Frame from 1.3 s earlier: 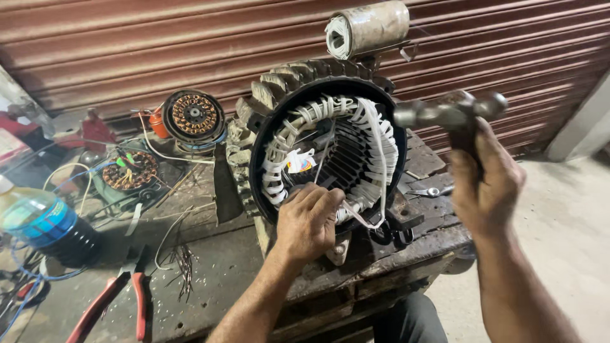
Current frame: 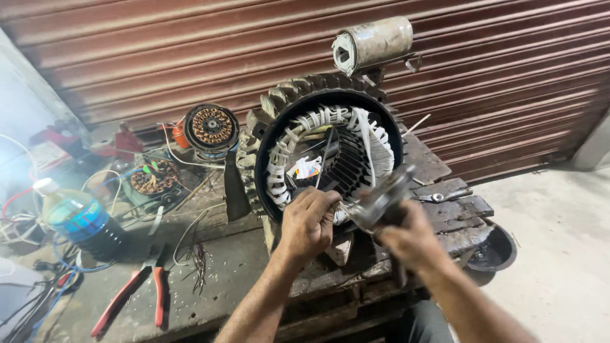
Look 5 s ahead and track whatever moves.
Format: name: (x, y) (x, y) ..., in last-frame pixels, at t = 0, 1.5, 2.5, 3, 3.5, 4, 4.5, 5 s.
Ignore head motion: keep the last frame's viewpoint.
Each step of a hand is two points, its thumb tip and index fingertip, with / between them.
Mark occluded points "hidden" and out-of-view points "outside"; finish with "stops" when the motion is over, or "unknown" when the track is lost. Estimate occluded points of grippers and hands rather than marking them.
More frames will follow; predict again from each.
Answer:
ball-peen hammer with black handle: (391, 221) (424, 144) (412, 140) (421, 140) (476, 227) (489, 243) stops
white binding tape: (370, 167) (387, 91) (383, 87) (387, 87) (388, 93) (385, 197) (381, 191) (377, 176)
left hand: (335, 206)/(338, 200) (370, 60)/(370, 72) (367, 48)/(373, 58) (368, 45)/(379, 39) (369, 51)/(376, 57) (356, 170)/(359, 169) (355, 136)/(352, 131) (365, 136)/(361, 141)
right hand: (380, 228)/(376, 208) (370, 160)/(381, 158) (376, 144)/(374, 139) (374, 159)/(375, 141) (448, 215)/(457, 203) (439, 223)/(448, 219) (429, 234)/(432, 225) (385, 242)/(386, 234)

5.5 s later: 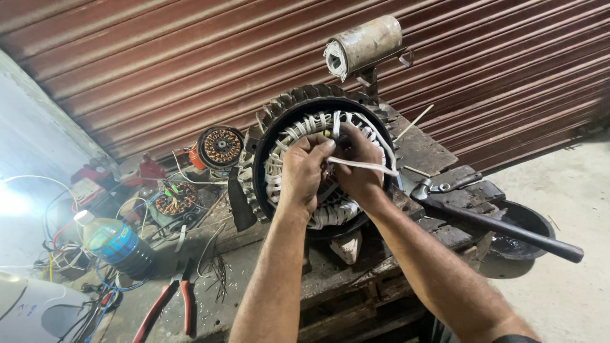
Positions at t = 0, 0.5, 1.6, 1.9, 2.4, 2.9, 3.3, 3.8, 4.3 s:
white binding tape: (367, 166) (344, 153) (356, 152) (361, 167) (367, 166) (360, 194) (404, 185) (378, 202) (337, 163)
left hand: (331, 145)/(330, 146) (320, 161)/(320, 156) (358, 167)/(360, 168) (353, 149)/(351, 121) (331, 121)/(332, 96) (330, 113)/(320, 102) (356, 192)/(364, 193) (362, 208)/(363, 198) (335, 183)/(340, 183)
right hand: (334, 147)/(338, 128) (342, 195)/(343, 199) (377, 189)/(373, 208) (370, 205)/(365, 219) (381, 238)/(374, 236) (384, 293)/(378, 285) (474, 254)/(447, 257) (354, 144)/(362, 124) (333, 132)/(325, 110)

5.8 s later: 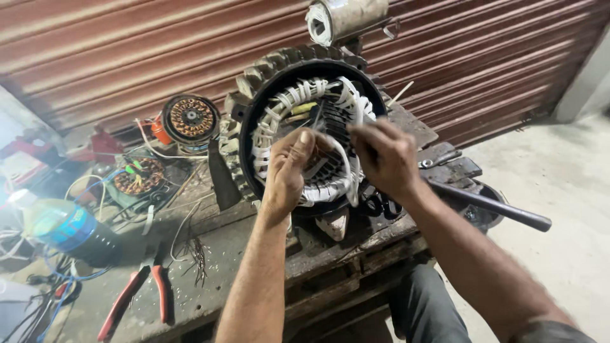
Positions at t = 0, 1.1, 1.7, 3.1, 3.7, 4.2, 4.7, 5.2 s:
white binding tape: (349, 176) (322, 178) (331, 169) (289, 135) (290, 129) (334, 123) (351, 128) (358, 140)
left hand: (314, 139)/(326, 151) (290, 143)/(302, 146) (297, 147)/(308, 148) (298, 147)/(309, 149) (300, 149)/(310, 150) (318, 151)/(323, 148) (360, 167)/(354, 155) (337, 162)/(347, 147)
right hand: (358, 136)/(353, 131) (335, 148)/(339, 131) (343, 128)/(345, 119) (336, 99)/(340, 92) (353, 83)/(350, 88) (355, 196)/(361, 167) (351, 215)/(355, 185) (336, 243)/(347, 197)

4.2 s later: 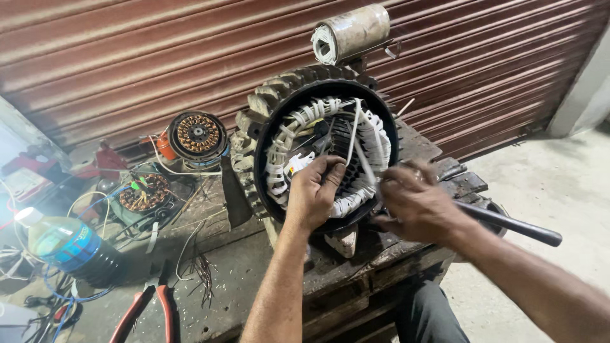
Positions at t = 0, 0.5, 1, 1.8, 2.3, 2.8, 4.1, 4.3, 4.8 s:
ball-peen hammer with black handle: (481, 214) (481, 214) (481, 214) (481, 214) (481, 214) (494, 150) (392, 119) (383, 122) (394, 113)
white binding tape: (358, 143) (374, 148) (380, 159) (405, 197) (423, 179) (408, 188) (397, 190) (394, 189) (395, 195)
left hand: (343, 169)/(346, 166) (385, 186)/(378, 175) (360, 181)/(371, 166) (390, 172)/(389, 162) (352, 203)/(376, 196) (337, 209)/(354, 193) (343, 213)/(347, 204) (343, 218)/(348, 206) (345, 207)/(351, 197)
right hand: (376, 215)/(383, 186) (370, 233)/(375, 203) (357, 261)/(367, 215) (410, 313)/(404, 268) (435, 202)/(440, 188) (488, 152)/(499, 121) (368, 125)/(370, 107) (366, 125)/(362, 110) (365, 125)/(369, 113)

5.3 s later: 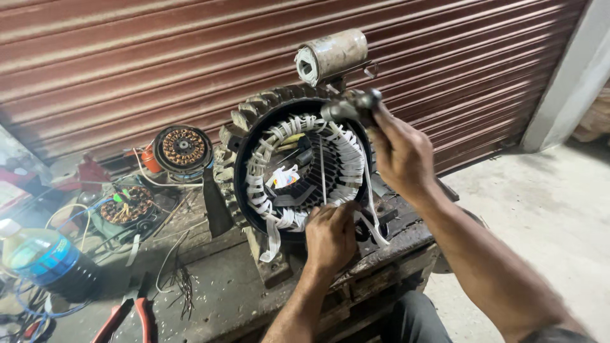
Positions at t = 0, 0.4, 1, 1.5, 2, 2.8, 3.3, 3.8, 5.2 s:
ball-peen hammer with black handle: (389, 141) (381, 140) (378, 157) (402, 238) (383, 151) (383, 148) (378, 155) (400, 181) (451, 208)
white binding tape: (374, 212) (371, 202) (367, 208) (383, 122) (362, 91) (352, 91) (357, 93) (344, 89) (369, 148)
left hand: (350, 215)/(357, 206) (350, 217)/(357, 206) (351, 217)/(357, 204) (351, 67)/(364, 72) (300, 46)/(305, 40) (297, 43)/(296, 48) (289, 34)/(285, 44) (270, 11)/(278, 26) (354, 186)/(357, 179)
right hand: (371, 122)/(371, 94) (363, 130)/(365, 105) (360, 142)/(361, 127) (385, 230)/(377, 217) (344, 178)/(335, 164) (358, 161)/(340, 152) (344, 174)/(316, 169) (373, 196)/(357, 181) (371, 155)/(367, 162)

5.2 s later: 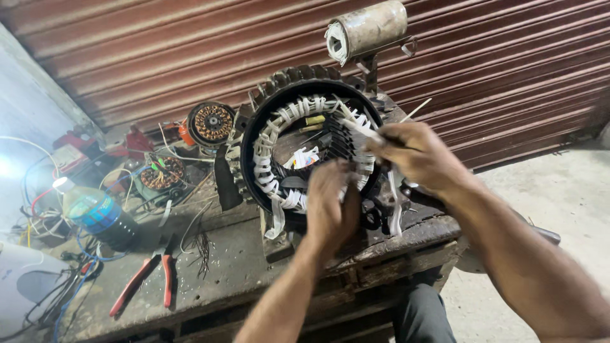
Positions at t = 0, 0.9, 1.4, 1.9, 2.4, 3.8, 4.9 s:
white binding tape: (372, 138) (399, 72) (389, 82) (411, 81) (402, 107) (316, 128) (327, 179)
left hand: (354, 176)/(358, 169) (343, 124)/(343, 127) (344, 123)/(337, 119) (332, 129)/(330, 118) (355, 150)/(353, 147) (378, 218)/(362, 186) (346, 269)/(336, 238)
right hand: (372, 146)/(370, 153) (448, 46)/(447, 60) (435, 56)/(440, 72) (491, 54)/(481, 60) (462, 98)/(456, 100) (231, 187)/(254, 179) (318, 182)/(333, 165)

